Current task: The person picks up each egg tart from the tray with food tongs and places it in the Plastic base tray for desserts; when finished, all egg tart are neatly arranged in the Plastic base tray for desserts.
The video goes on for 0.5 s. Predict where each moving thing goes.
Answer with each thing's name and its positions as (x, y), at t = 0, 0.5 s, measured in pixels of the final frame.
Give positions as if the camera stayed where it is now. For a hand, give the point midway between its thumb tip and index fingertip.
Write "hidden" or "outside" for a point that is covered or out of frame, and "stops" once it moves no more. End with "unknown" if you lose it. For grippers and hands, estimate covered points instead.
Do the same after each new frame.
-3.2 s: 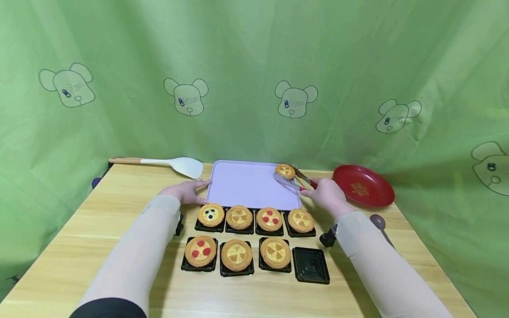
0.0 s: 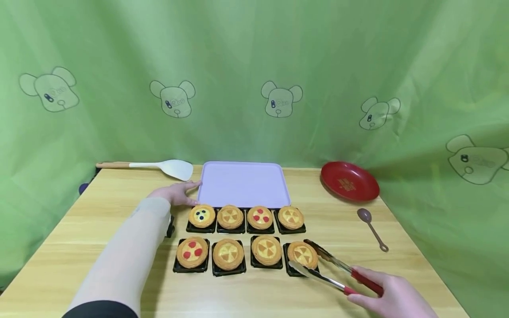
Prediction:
metal food tongs with red handles: (340, 276) (354, 225)
right hand: (359, 278) (374, 232)

